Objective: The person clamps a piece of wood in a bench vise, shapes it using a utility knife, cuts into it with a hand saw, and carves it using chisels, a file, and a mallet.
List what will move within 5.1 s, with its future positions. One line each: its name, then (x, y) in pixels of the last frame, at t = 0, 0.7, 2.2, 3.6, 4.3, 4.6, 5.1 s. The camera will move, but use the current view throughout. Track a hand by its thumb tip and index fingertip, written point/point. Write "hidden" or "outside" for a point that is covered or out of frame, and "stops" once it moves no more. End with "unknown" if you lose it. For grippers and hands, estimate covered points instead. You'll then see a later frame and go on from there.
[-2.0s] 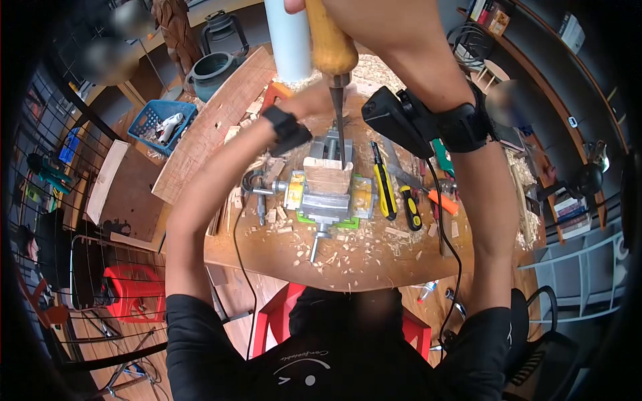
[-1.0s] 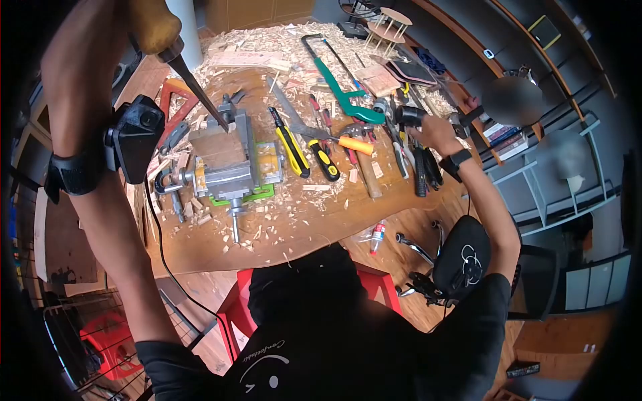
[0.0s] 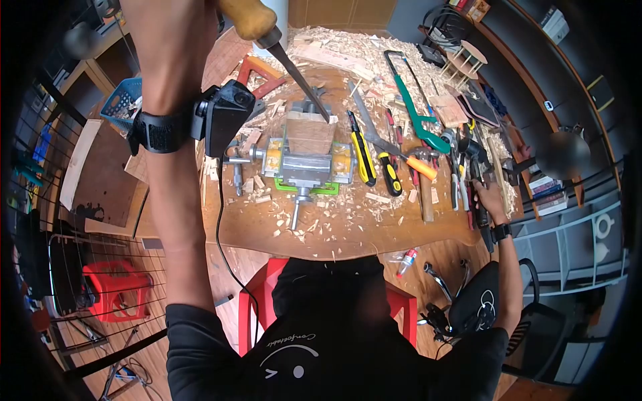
wooden-handled chisel: (272, 43) (260, 48) (328, 114) (271, 55) (312, 71) (341, 74) (191, 35)

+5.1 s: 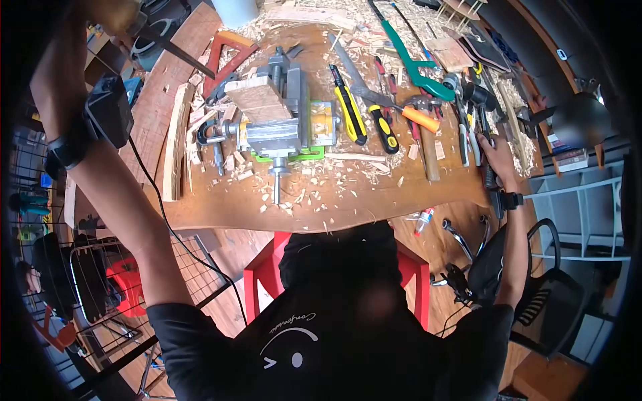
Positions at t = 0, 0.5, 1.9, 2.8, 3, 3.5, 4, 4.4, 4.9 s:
wooden-handled chisel: (146, 33) (124, 51) (391, 46) (386, 7) stops
metal bench vise: (278, 128) (278, 128) (278, 128) (282, 110) (281, 110) (281, 113) (282, 114) (294, 121) (299, 109)
right hand: (480, 134)/(484, 144) (478, 130)/(489, 137) (381, 60)/(391, 54) (285, 60)/(298, 69) (286, 58)/(297, 71) (275, 50)/(283, 66) (269, 71)/(267, 62) (271, 91)/(272, 89) (272, 78)/(255, 75)

